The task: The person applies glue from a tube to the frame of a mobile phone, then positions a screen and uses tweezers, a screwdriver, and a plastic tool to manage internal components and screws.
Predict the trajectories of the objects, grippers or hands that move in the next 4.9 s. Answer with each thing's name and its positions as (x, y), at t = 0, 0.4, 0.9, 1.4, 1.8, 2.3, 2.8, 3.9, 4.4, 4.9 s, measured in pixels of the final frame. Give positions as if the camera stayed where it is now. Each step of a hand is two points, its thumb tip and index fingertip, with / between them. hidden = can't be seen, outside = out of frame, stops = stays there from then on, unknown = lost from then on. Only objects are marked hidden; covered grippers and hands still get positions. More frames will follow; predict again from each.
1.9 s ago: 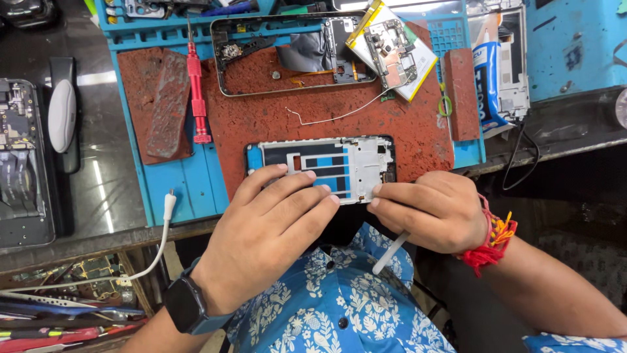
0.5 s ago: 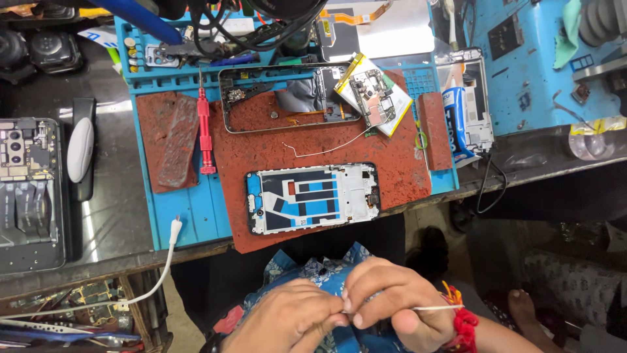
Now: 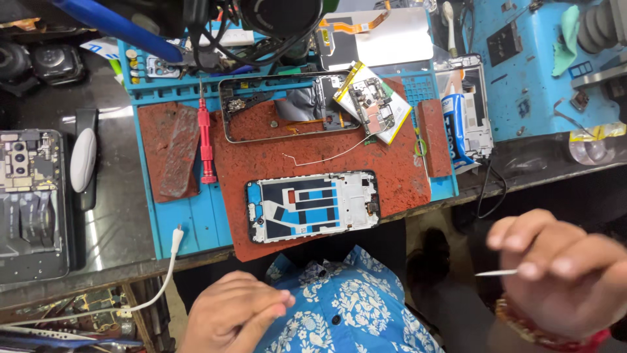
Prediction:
metal tweezers: (511, 272) (475, 208) (448, 146) (412, 94) (408, 91) (405, 94) (432, 100) (532, 145) (571, 142) hidden
phone motherboard with white wire: (372, 106) (372, 106) (372, 106) (372, 106) (372, 106) (376, 108) (407, 120) (381, 117) stops
phone frame with orange flex cable: (468, 106) (468, 106) (468, 106) (468, 106) (468, 106) (468, 106) (468, 106) (468, 106) (487, 91) (523, 86)
left hand: (283, 307)/(284, 298) (325, 290)/(307, 268) (308, 246)/(288, 183) (299, 254)/(275, 188) (299, 254)/(273, 189) (300, 255)/(274, 190) (300, 255)/(275, 188) (302, 256)/(272, 194) (302, 256)/(275, 195) (303, 262)/(274, 194)
right hand: outside/(549, 265) (436, 215)/(435, 199) (411, 164)/(417, 140) (396, 147)/(389, 88) (392, 143)/(375, 69) (390, 141)/(374, 70) (410, 152)/(404, 78) (497, 139)/(514, 140) (516, 130)/(543, 139) (564, 146)/(582, 155)

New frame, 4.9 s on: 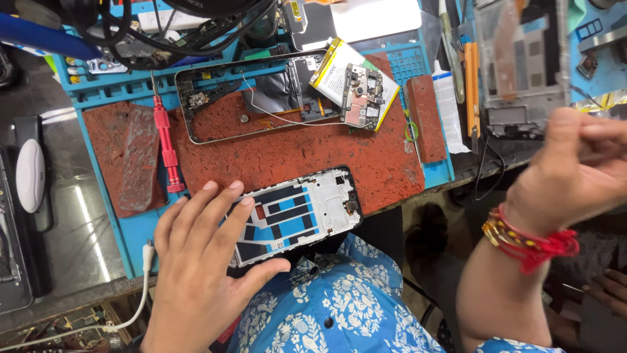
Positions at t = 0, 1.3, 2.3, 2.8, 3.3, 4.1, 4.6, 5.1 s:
metal tweezers: hidden (428, 281) (472, 272) (456, 261) (460, 248) (425, 237) (435, 221) (467, 217)
phone frame with orange flex cable: (521, 59) (328, 285) (312, 313) (297, 320) (313, 307) (303, 301) (318, 278) (355, 245)
left hand: (284, 266)/(245, 199) (305, 269)/(320, 217) (310, 328)/(344, 296) (297, 295)/(315, 269) (302, 294)/(326, 263) (284, 290)/(296, 261) (299, 270)/(312, 245) (338, 244)/(363, 225)
right hand: (563, 122)/(583, 132) (419, 303)/(418, 309) (455, 293)/(473, 268) (435, 276)/(449, 259) (438, 254)/(436, 241) (386, 234)/(398, 214) (402, 223)/(405, 205) (437, 191)/(447, 190)

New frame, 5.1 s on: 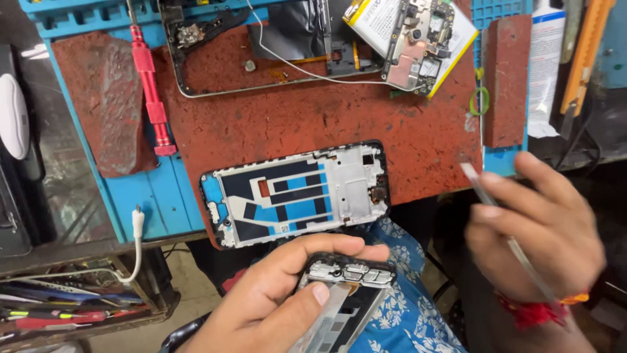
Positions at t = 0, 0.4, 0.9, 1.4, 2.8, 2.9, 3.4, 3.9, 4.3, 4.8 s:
metal tweezers: (513, 245) (447, 250) (456, 303) outside (394, 164) stops
phone frame with orange flex cable: (338, 309) (313, 338) outside outside outside outside outside outside outside outside
orange utility knife: (585, 57) (585, 57) (585, 57) (585, 57) (585, 57) (585, 57) outside outside outside outside
left hand: (321, 282)/(361, 249) (294, 310)/(331, 270) (298, 331)/(332, 290) (301, 341)/(337, 296) (268, 304)/(332, 275) (266, 298)/(331, 270) (270, 323)/(341, 283) (289, 342)/(358, 289) (304, 330)/(377, 324) outside/(372, 335)
right hand: (475, 197)/(492, 203) (428, 225)/(435, 223) (516, 327)/(489, 330) (420, 334)/(471, 318) (559, 91)/(582, 78) (549, 101)/(580, 89) (611, 93)/(616, 89) (396, 351)/outside (419, 352)/(445, 340) outside/(350, 346)

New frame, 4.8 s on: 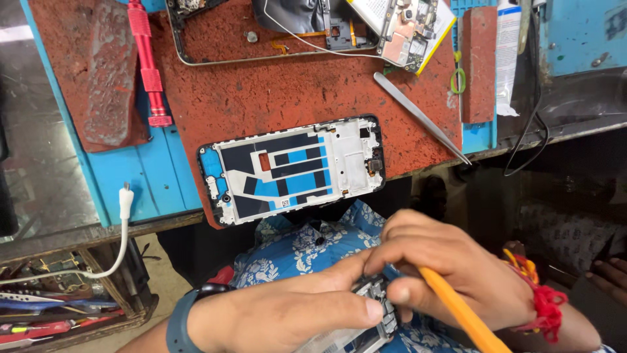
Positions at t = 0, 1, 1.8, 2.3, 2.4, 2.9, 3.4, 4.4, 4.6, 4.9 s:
phone frame with orange flex cable: (353, 329) (235, 197) (235, 184) (223, 187) (222, 189) (219, 183) (230, 171) (215, 179) (215, 179) (221, 174)
orange utility knife: (462, 312) (489, 205) (488, 262) (481, 260) (482, 256) (471, 275) (467, 235) (438, 290) (464, 263) (468, 233)
left hand: (363, 307)/(399, 269) (204, 233)/(307, 163) (208, 221)/(326, 168) (225, 236)/(332, 163) (224, 237)/(333, 162) (232, 232)/(324, 166) (240, 206)/(324, 155) (243, 225)/(315, 158) (242, 225)/(314, 159) (249, 224)/(322, 159)
right hand: (392, 290)/(381, 276) (445, 213)/(391, 217) (404, 265)/(425, 254) (398, 266)/(411, 251) (398, 263)/(409, 249) (388, 265)/(406, 252) (391, 248)/(402, 240) (367, 257)/(391, 250) (378, 250)/(396, 242) (392, 248)/(407, 241)

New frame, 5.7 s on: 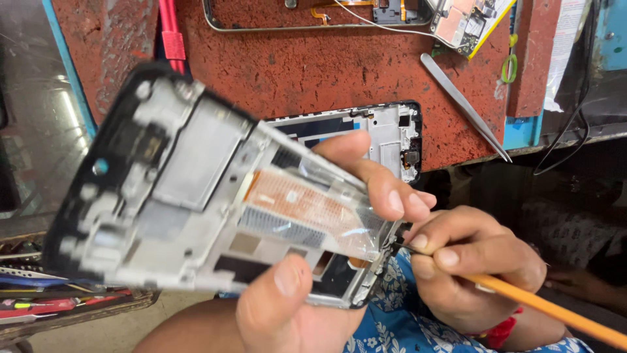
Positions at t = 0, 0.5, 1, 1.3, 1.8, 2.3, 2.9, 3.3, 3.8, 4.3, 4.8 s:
phone frame with orange flex cable: (225, 196) (239, 193) (297, 222) (262, 229) (208, 299) (179, 341) (200, 350) (224, 343) (214, 337) (190, 335) (183, 342)
orange utility knife: (544, 307) (549, 306) (599, 349) (605, 346) (557, 287) (562, 327) (555, 334) (493, 347) (470, 351) (516, 318) (563, 283)
left hand: (290, 267)/(354, 152) (269, 248)/(339, 160) (270, 216)/(344, 145) (257, 250)/(324, 153) (318, 342)/(302, 189) (348, 344)/(303, 225) outside/(303, 241) (290, 331)/(315, 262) outside/(307, 244) (279, 339)/(298, 241) (295, 341)/(320, 256)
right hand: (418, 258)/(447, 252) (429, 269)/(464, 260) (443, 297)/(492, 292) (448, 295)/(489, 292) (444, 276)/(468, 269) (423, 282)/(471, 276) (418, 293)/(459, 274) (394, 297)/(423, 287) (384, 290)/(411, 289) (390, 296)/(420, 299) (429, 268)/(463, 261)

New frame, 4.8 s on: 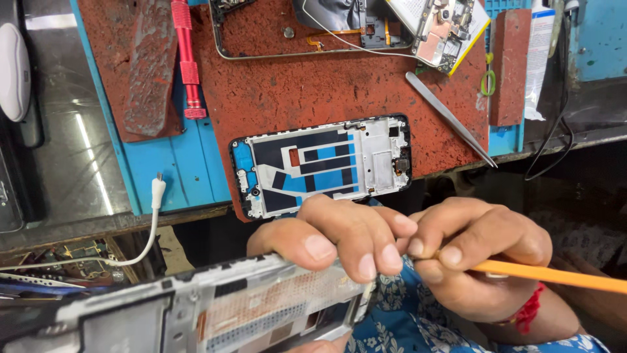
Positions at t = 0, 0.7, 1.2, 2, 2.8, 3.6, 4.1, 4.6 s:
phone frame with orange flex cable: (206, 314) (193, 297) (204, 253) (220, 214) (247, 187) (250, 189) (258, 185) (253, 186)
orange utility knife: (544, 275) (541, 279) (530, 257) (527, 285) (518, 236) (521, 224) (523, 225) (526, 226)
left hand: (299, 315)/(320, 246) (314, 311)/(340, 216) (292, 294)/(346, 190) (300, 275)/(342, 176) (305, 245)/(354, 156) (316, 251)/(369, 164) (319, 248)/(373, 166) (322, 255)/(388, 176)
right hand: (423, 266)/(454, 257) (417, 273)/(444, 259) (408, 261)/(433, 255) (405, 269)/(429, 255) (415, 252)/(425, 240) (426, 260)/(431, 240) (423, 261)/(434, 245) (427, 270)/(439, 252)

